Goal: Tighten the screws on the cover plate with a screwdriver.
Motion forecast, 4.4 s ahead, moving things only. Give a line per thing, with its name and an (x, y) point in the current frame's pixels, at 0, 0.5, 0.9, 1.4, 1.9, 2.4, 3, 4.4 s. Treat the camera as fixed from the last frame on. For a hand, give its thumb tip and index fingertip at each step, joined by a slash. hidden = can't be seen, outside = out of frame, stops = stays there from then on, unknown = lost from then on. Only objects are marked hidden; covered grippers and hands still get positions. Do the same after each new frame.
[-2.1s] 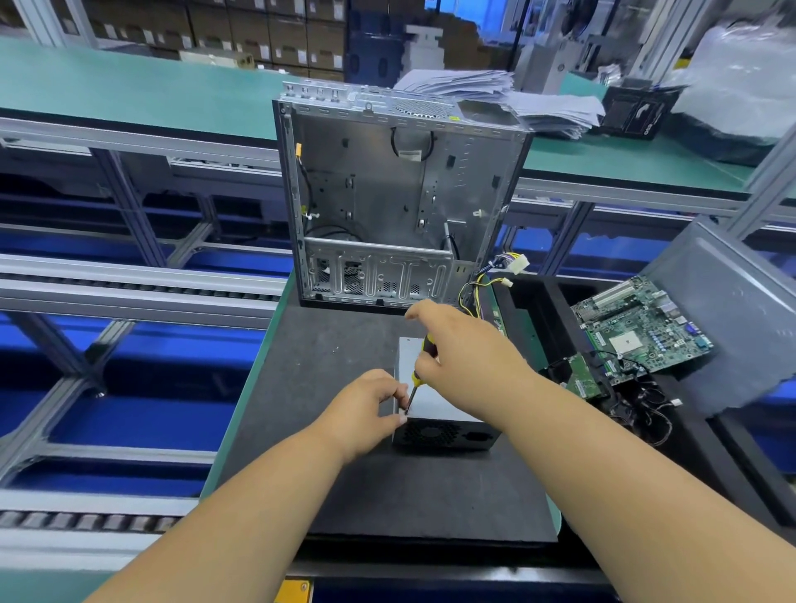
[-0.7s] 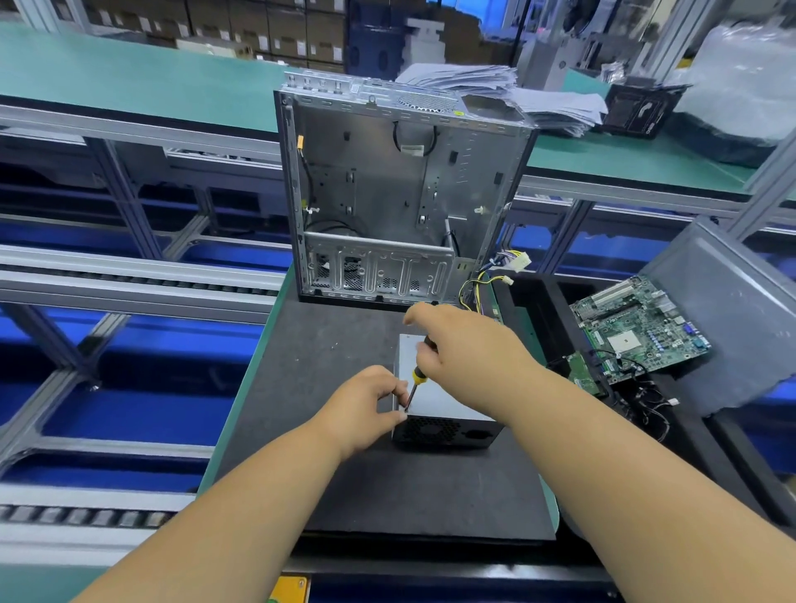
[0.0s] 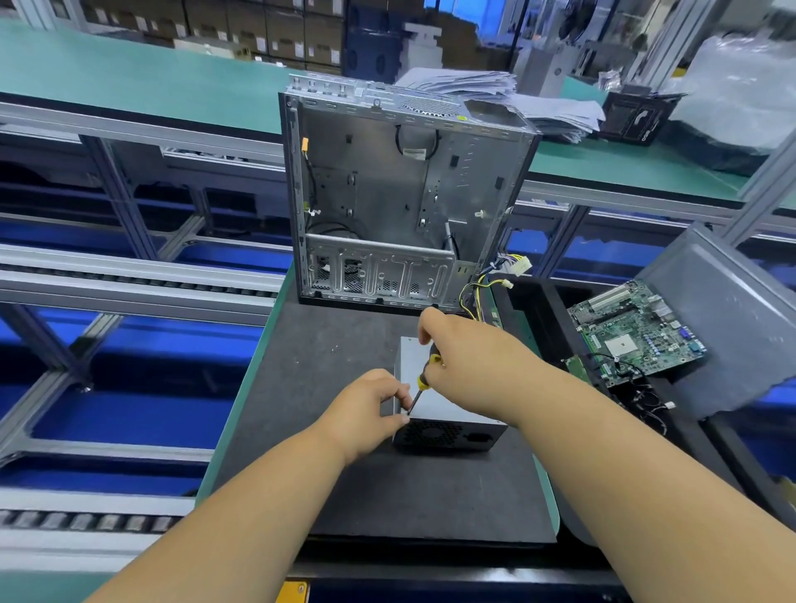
yellow and black screwdriver: (427, 374) (430, 373) (425, 374) (436, 374) (421, 372) (466, 335) (461, 316) (405, 308)
left hand: (406, 418)/(410, 411) (405, 419)/(411, 411) (397, 414)/(409, 411) (394, 402)/(410, 410) (398, 410)/(409, 408) (405, 406)/(413, 390) (369, 394)/(368, 383) (331, 349)/(331, 348)
right hand: (428, 354)/(428, 342) (435, 340)/(444, 346) (420, 339)/(435, 349) (430, 341)/(460, 348) (408, 355)/(431, 348) (471, 318)/(477, 321) (481, 310)/(480, 307) (423, 304)/(420, 300)

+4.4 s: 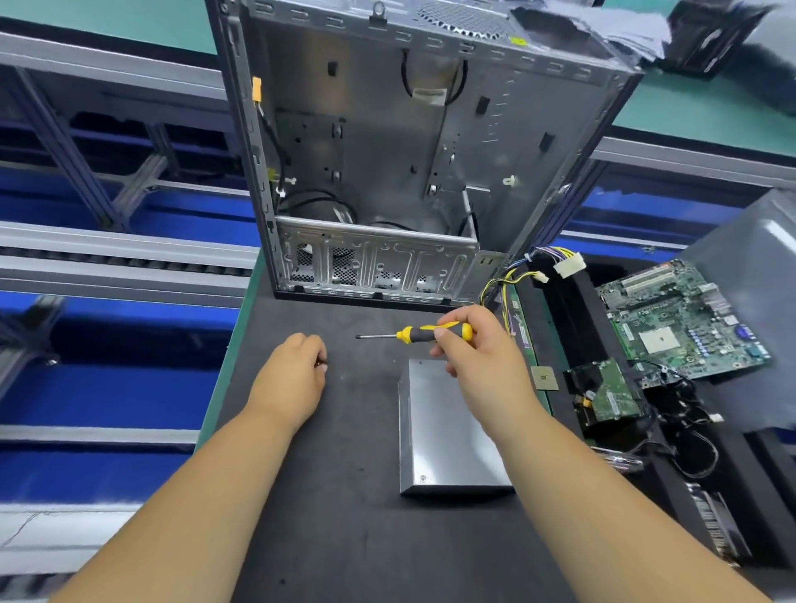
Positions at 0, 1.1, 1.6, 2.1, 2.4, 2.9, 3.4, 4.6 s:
yellow and black screwdriver: (417, 334) (532, 314) (612, 347) (682, 387) (692, 420) (670, 471) (635, 480) (610, 477)
small silver screw: hidden (408, 318) (488, 347) (562, 395) (580, 433) (631, 527) (574, 508) (568, 507)
left hand: (318, 363)/(318, 363) (394, 317)/(405, 318) (482, 335)/(493, 351) (549, 393)/(567, 400) (573, 425)/(584, 421) (517, 484)/(550, 477) (536, 490)/(546, 482) (539, 492)/(552, 486)
right hand: (442, 329)/(439, 325) (566, 305)/(558, 302) (640, 336)/(643, 338) (713, 364)/(711, 374) (723, 392)/(720, 402) (675, 439)/(686, 451) (630, 456)/(635, 454) (600, 427)/(610, 412)

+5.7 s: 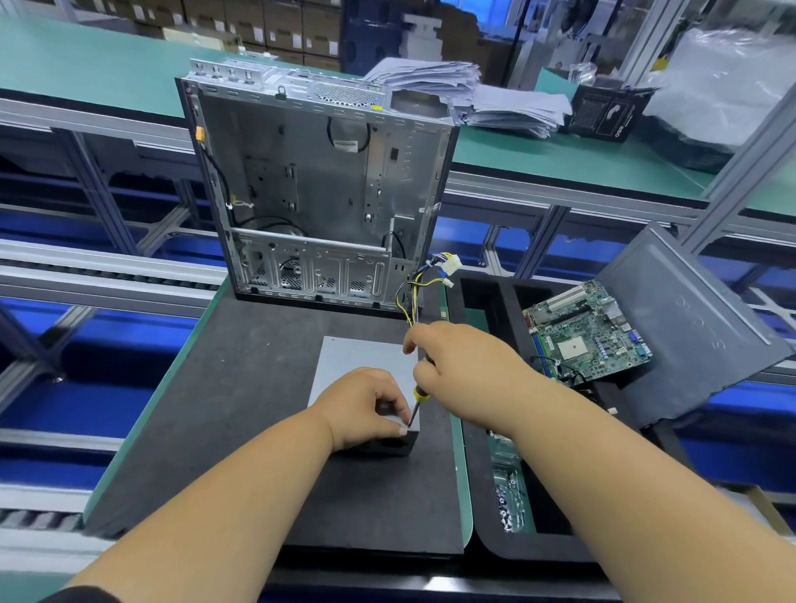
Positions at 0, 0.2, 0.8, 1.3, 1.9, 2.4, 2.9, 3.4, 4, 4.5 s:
right hand: (419, 357)/(405, 348) (408, 348)/(427, 362) (421, 347)/(416, 348) (420, 354)/(409, 338) (409, 346)/(411, 334) (401, 352)/(422, 353) (402, 356)/(424, 361) (418, 357)/(414, 349) (408, 347)/(403, 326) (403, 353)/(405, 341)

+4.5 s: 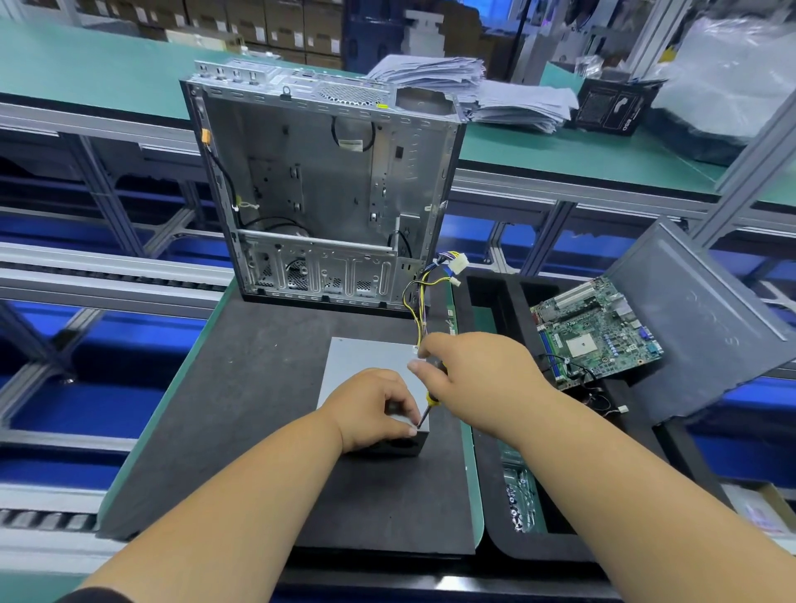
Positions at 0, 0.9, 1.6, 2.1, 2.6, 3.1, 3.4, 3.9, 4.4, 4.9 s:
yellow and black screwdriver: (434, 393) (434, 390) (435, 392) (432, 392) (434, 392) (433, 394) (433, 388) (436, 389) (437, 389) (476, 370)
left hand: (415, 432)/(418, 423) (414, 432)/(418, 423) (415, 432)/(418, 424) (415, 432)/(418, 424) (416, 433)/(419, 423) (416, 432)/(419, 425) (416, 433)/(419, 424) (416, 432)/(419, 423) (417, 430)/(420, 422) (390, 371)/(406, 356)
right hand: (412, 354)/(414, 342) (428, 365)/(410, 334) (412, 358)/(435, 369) (418, 358)/(419, 354) (427, 374)/(421, 361) (421, 364)/(464, 374) (425, 368)/(432, 368) (422, 363)/(451, 358) (424, 360)/(440, 364) (483, 392)/(484, 395)

